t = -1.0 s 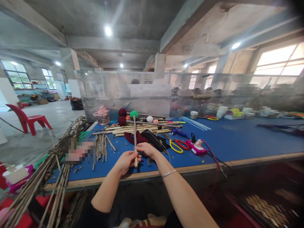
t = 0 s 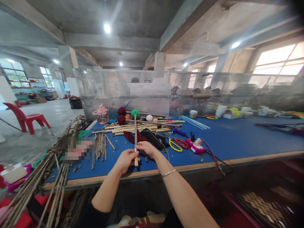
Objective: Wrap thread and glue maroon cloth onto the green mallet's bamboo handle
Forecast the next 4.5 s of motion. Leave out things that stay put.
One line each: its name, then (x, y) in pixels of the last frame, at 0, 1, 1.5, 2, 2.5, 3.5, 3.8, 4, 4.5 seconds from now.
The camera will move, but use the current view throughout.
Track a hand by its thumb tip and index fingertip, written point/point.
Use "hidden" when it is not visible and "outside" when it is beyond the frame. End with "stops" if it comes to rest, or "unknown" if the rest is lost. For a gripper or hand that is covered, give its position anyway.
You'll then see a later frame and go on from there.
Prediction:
green-headed mallet with bamboo handle: (136, 136) (137, 135) (136, 135) (137, 134) (137, 135) (135, 136) (132, 133) stops
thin grey thread: hidden hidden hidden hidden hidden hidden (136, 149) (150, 155) hidden
left hand: (140, 151)/(138, 153) (140, 150)/(138, 154) (140, 150)/(138, 154) (139, 149)/(138, 153) (139, 150)/(139, 153) (140, 152)/(138, 152) (134, 151)/(132, 151) (131, 151)/(129, 150) (128, 151)/(127, 149)
right hand: (135, 147)/(138, 149) (135, 145)/(138, 148) (135, 146)/(137, 148) (135, 145)/(139, 148) (136, 145)/(139, 147) (134, 147)/(136, 149) (141, 157)/(142, 156) (171, 162)/(172, 166) unknown

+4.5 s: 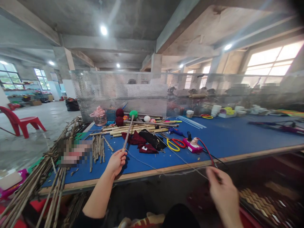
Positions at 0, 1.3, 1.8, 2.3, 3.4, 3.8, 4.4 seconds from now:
thin grey thread: hidden (138, 163) (149, 149) (156, 140) (144, 164) (146, 168) (149, 170)
left hand: (126, 152)/(125, 150) (126, 148)/(125, 150) (124, 147)/(125, 150) (125, 147)/(125, 150) (131, 150)/(132, 151) (131, 150)/(130, 150) (133, 146)/(133, 148)

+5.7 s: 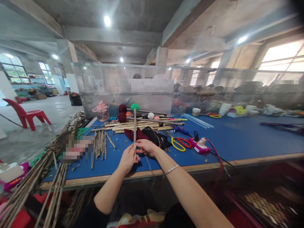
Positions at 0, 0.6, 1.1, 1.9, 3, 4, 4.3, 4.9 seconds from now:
left hand: (137, 145)/(139, 145) (140, 149)/(136, 151) (141, 150)/(137, 153) (142, 151)/(139, 154) (144, 146)/(139, 149) (141, 144)/(140, 146) (142, 145)/(140, 147) (139, 144)/(140, 145)

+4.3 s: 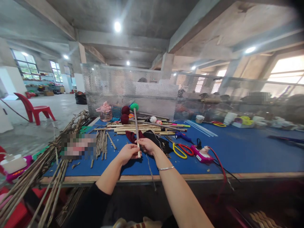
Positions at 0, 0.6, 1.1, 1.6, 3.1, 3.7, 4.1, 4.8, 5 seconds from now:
thin grey thread: (151, 168) (148, 168) (148, 167) (147, 165) (147, 164) (147, 161) (146, 158) stops

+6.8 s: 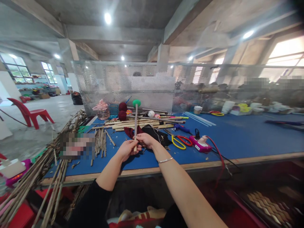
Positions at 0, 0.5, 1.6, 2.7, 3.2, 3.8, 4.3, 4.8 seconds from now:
left hand: (139, 140)/(139, 143) (138, 141)/(139, 143) (137, 140)/(137, 142) (138, 140)/(137, 141) (139, 141)/(137, 142) (131, 140)/(133, 139) (131, 139)/(131, 140) (133, 139)/(135, 140)

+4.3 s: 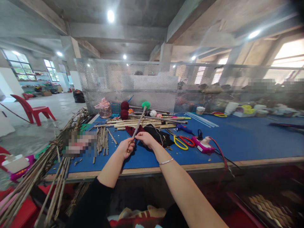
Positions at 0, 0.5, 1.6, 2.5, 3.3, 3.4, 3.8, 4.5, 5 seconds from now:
left hand: (133, 138)/(134, 139) (135, 138)/(137, 139) (145, 135)/(143, 132) (144, 131)/(140, 134) (141, 130)/(140, 129) stops
right hand: (134, 137)/(137, 138) (136, 137)/(141, 138) (139, 133)/(137, 131) (139, 138)/(144, 139) (137, 138)/(138, 141) stops

